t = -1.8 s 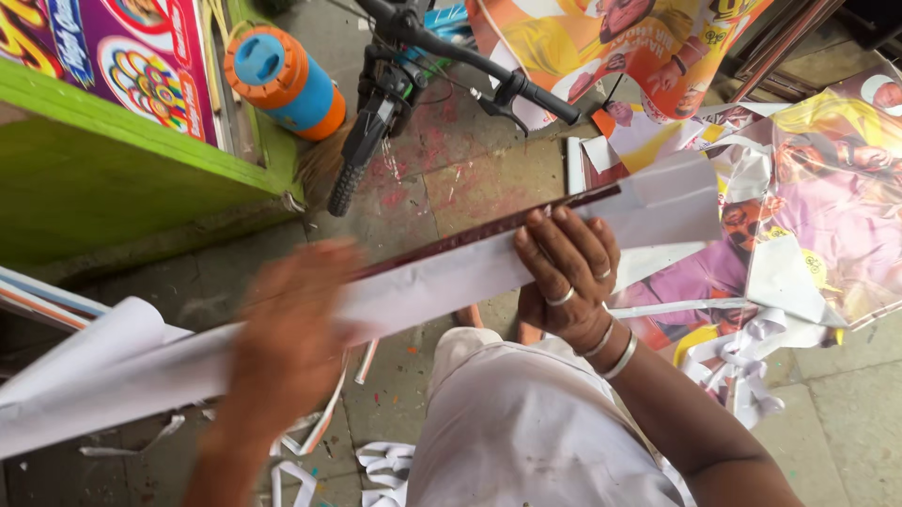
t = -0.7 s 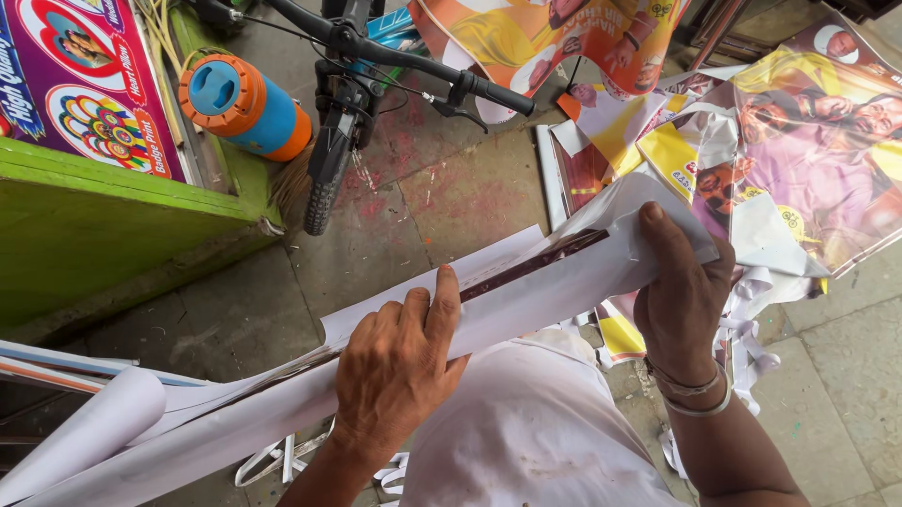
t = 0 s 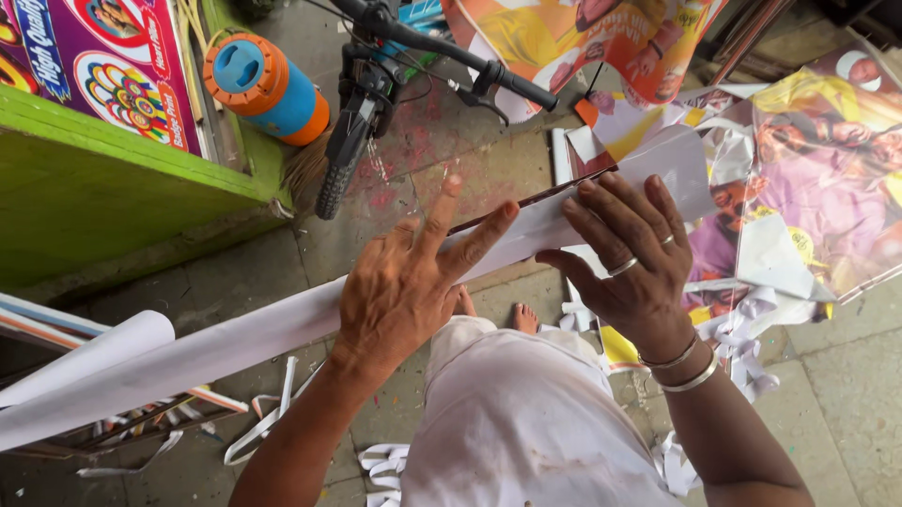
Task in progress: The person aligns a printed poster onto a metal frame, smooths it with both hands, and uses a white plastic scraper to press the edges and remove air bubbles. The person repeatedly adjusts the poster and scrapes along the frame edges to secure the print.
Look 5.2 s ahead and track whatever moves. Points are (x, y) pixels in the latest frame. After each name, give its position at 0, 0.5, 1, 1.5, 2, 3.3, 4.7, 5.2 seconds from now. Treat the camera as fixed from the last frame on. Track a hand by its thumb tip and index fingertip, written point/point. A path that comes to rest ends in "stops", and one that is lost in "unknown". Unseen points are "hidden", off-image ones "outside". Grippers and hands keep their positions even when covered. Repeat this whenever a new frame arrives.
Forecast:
white-backed printed poster: (331, 310) (329, 327) (329, 344) (344, 344) (348, 347) (336, 341) (336, 345) (339, 347)
dark brown metal frame: (465, 227) (544, 211) (556, 224) (565, 223) (574, 224) (542, 223) (511, 245) (512, 244)
small white glue bottle: hidden hidden (656, 339) (652, 270) (704, 248) (565, 299) (552, 312) (572, 306)
left hand: (453, 275)/(508, 205) (503, 284)/(527, 216) (510, 293)/(529, 228) (523, 292)/(544, 225) (533, 301)/(553, 230) (504, 277)/(524, 238) (486, 291)/(494, 269) (481, 292)/(498, 275)
right hand: (543, 253)/(571, 204) (667, 290)/(730, 248) (680, 374)/(672, 329) (619, 269)/(652, 245) (680, 244)/(714, 228) (586, 306)/(561, 291) (540, 321)/(564, 291) (568, 330)/(579, 295)

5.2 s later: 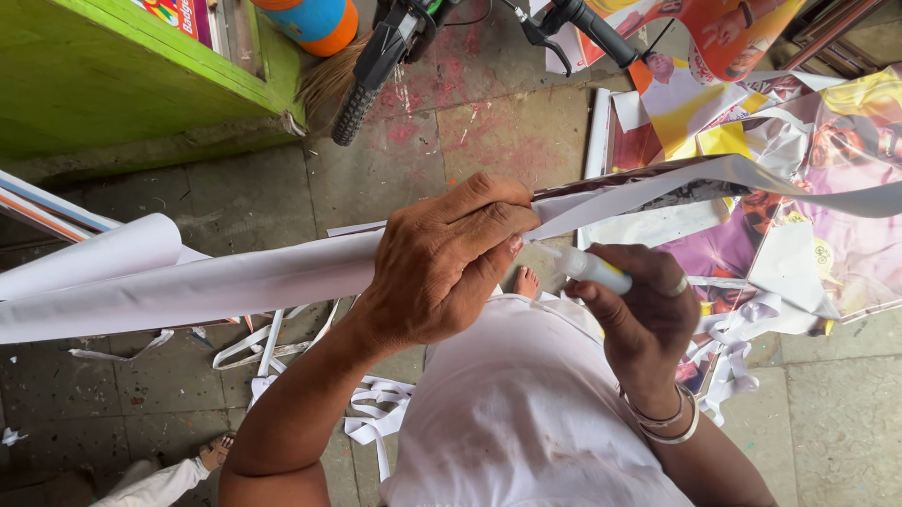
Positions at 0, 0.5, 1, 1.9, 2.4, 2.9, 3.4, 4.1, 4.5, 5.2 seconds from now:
white-backed printed poster: (352, 268) (356, 263) (356, 260) (366, 250) (373, 241) (383, 246) (383, 246) (382, 247) (384, 245) (390, 242)
dark brown metal frame: (552, 192) (553, 192) (561, 188) (586, 172) (615, 154) (621, 162) stops
small white glue bottle: (592, 269) (565, 268) (563, 263) (602, 242) (787, 195) (784, 187) (901, 171) outside hidden hidden
left hand: (508, 237)/(530, 222) (519, 247)/(528, 225) (501, 246)/(522, 229) (532, 240)/(524, 226) (558, 219)/(544, 209) (560, 226)/(545, 213) (554, 226)/(554, 202) (554, 262)/(583, 147) (554, 257)/(585, 151) (538, 214)/(584, 134)
right hand: (583, 292)/(602, 259) (555, 286)/(589, 257) (548, 281)/(574, 248) (621, 261)/(610, 234) (783, 195)/(816, 181) (749, 178)/(788, 165) outside (765, 450)/(827, 462) (836, 198)/(848, 181) outside

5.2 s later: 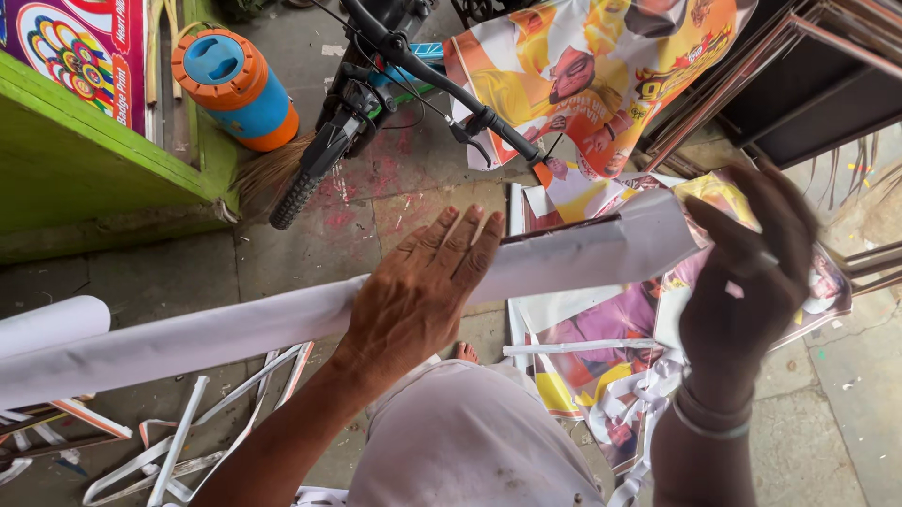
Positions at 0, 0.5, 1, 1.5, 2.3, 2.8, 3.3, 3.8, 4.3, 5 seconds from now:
white-backed printed poster: (331, 310) (327, 297) (321, 292) (338, 292) (359, 279) (308, 272) (327, 282) (350, 310) (349, 303) (361, 308)
dark brown metal frame: (524, 237) (496, 230) (471, 226) (494, 228) (328, 337) (402, 309) (467, 293) (516, 246) (484, 297) (519, 246)
left hand: (461, 281)/(490, 215) (453, 262)/(469, 205) (430, 249)/(450, 203) (448, 245)/(465, 206) (512, 221)/(535, 169) (410, 220)/(411, 165) (436, 240)/(432, 199) (446, 271)/(447, 228) (449, 261)/(449, 222) (458, 270)/(460, 229)
right hand: (712, 228)/(691, 211) (511, 164)/(486, 171) (451, 196)/(480, 123) (548, 181)/(490, 139) (568, 122)/(587, 156) (568, 109)/(595, 136) (660, 65)/(634, 100) (617, 138)/(619, 138) (626, 127)/(630, 150) (656, 141)/(649, 141)

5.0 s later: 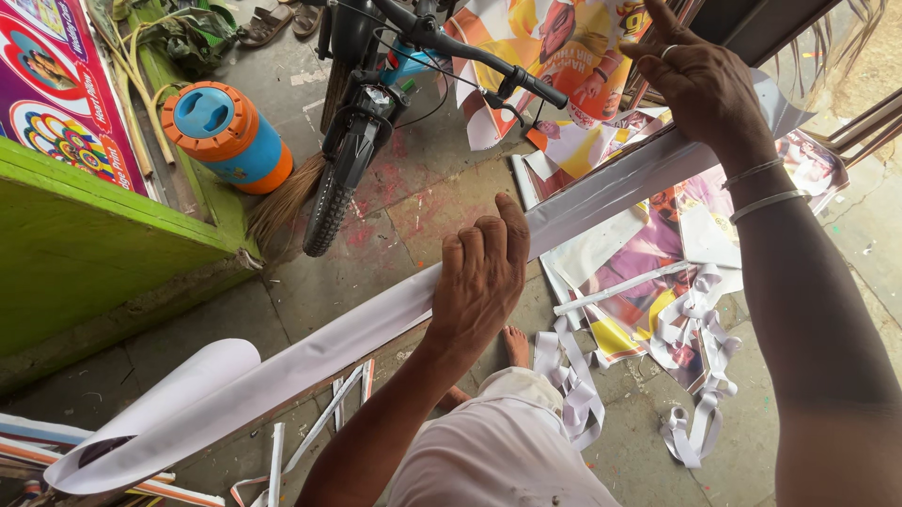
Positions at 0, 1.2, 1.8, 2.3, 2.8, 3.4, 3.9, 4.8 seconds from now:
white-backed printed poster: (416, 303) (366, 293) (409, 270) (349, 319) (356, 320) (354, 323) (300, 352) (265, 433)
dark brown metal frame: (550, 199) (503, 266) (449, 323) (394, 365) (293, 322) (313, 314) (282, 338) (246, 400)
left hand: (502, 235)/(496, 194) (440, 232)/(438, 172) (190, 351)/(159, 302) (256, 319)/(234, 275) (140, 335)/(170, 310) (98, 427)/(89, 418) (79, 464)/(69, 450) (139, 484)/(120, 454)
right hand: (648, 63)/(639, 66) (595, 53)/(581, 50) unknown

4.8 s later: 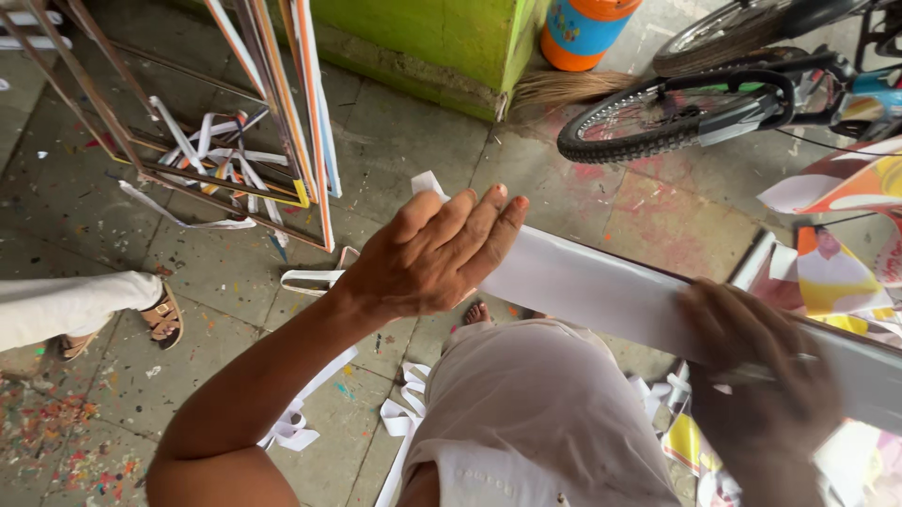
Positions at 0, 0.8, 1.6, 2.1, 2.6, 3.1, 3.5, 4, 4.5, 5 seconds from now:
white-backed printed poster: (620, 300) (605, 302) (732, 306) (753, 306) (771, 326) (784, 318) (712, 288) (618, 219) (604, 266) (664, 278)
dark brown metal frame: (634, 263) (632, 272) (716, 259) (740, 249) (742, 272) (755, 257) (700, 235) (582, 223) (554, 209) (635, 247)
small white glue bottle: hidden hidden hidden hidden hidden hidden (485, 473) (674, 276) (609, 239) (753, 294)
left hand: (482, 234)/(506, 204) (474, 240)/(495, 211) (454, 202)/(460, 139) (519, 159)/(534, 167) (495, 217)/(519, 189) (546, 181)/(540, 187) (516, 170)/(515, 179) (527, 178)/(522, 190) (537, 170)/(539, 183) (526, 183)/(526, 193)
right hand: (701, 320)/(684, 301) (683, 326)/(668, 330) (618, 267)/(590, 233) (627, 250)/(597, 210) (630, 253)/(599, 233) (633, 247)/(612, 217) (550, 467)/(542, 445) (642, 284)/(690, 255) (592, 246)/(617, 219) (728, 293)/(775, 274)

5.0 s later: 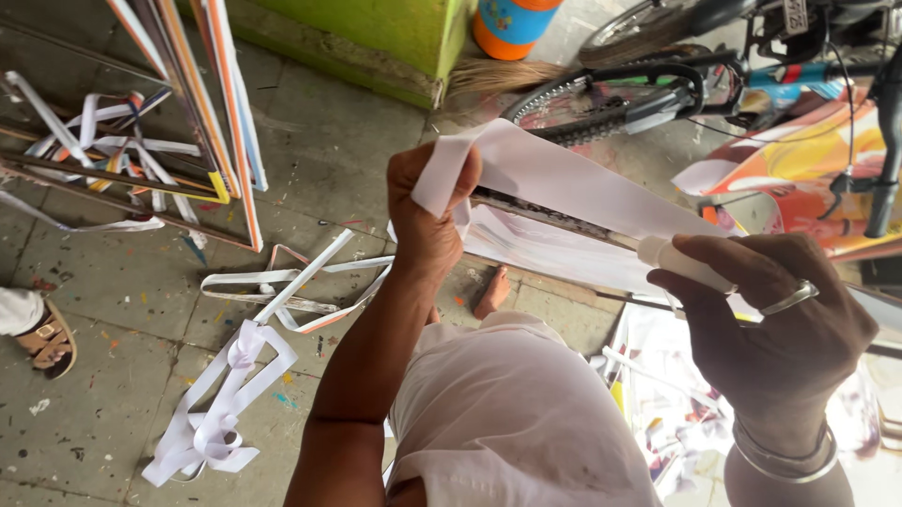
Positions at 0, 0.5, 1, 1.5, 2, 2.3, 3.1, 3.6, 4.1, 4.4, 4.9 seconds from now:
white-backed printed poster: (606, 253) (641, 267) (612, 317) (698, 344) (649, 302) (618, 274) (649, 255) (674, 249) (647, 253) (616, 310) (601, 325)
dark brown metal frame: (578, 225) (640, 294) (606, 282) (665, 308) (643, 265) (618, 239) (657, 222) (688, 216) (675, 222) (638, 282) (612, 301)
small white glue bottle: (685, 263) (714, 378) hidden hidden hidden hidden hidden hidden hidden hidden hidden
left hand: (470, 164)/(471, 175) (450, 178)/(446, 194) (421, 262)/(427, 267) (416, 277)/(421, 285) (335, 211)/(410, 259) (335, 149)/(400, 235) (632, 129)/(562, 127) (569, 139)/(504, 157) (512, 119)/(446, 148) (418, 178)/(367, 205) (325, 180)/(287, 190)
right hand: (663, 264)/(704, 244) (732, 376)/(741, 336) (619, 399)/(646, 320) (593, 322)/(563, 271) (519, 282)/(520, 226) (490, 254)/(494, 204) (451, 218)/(460, 181) (540, 244)/(570, 191) outside/(901, 243) (901, 305)/(881, 291) (855, 321)/(846, 318)

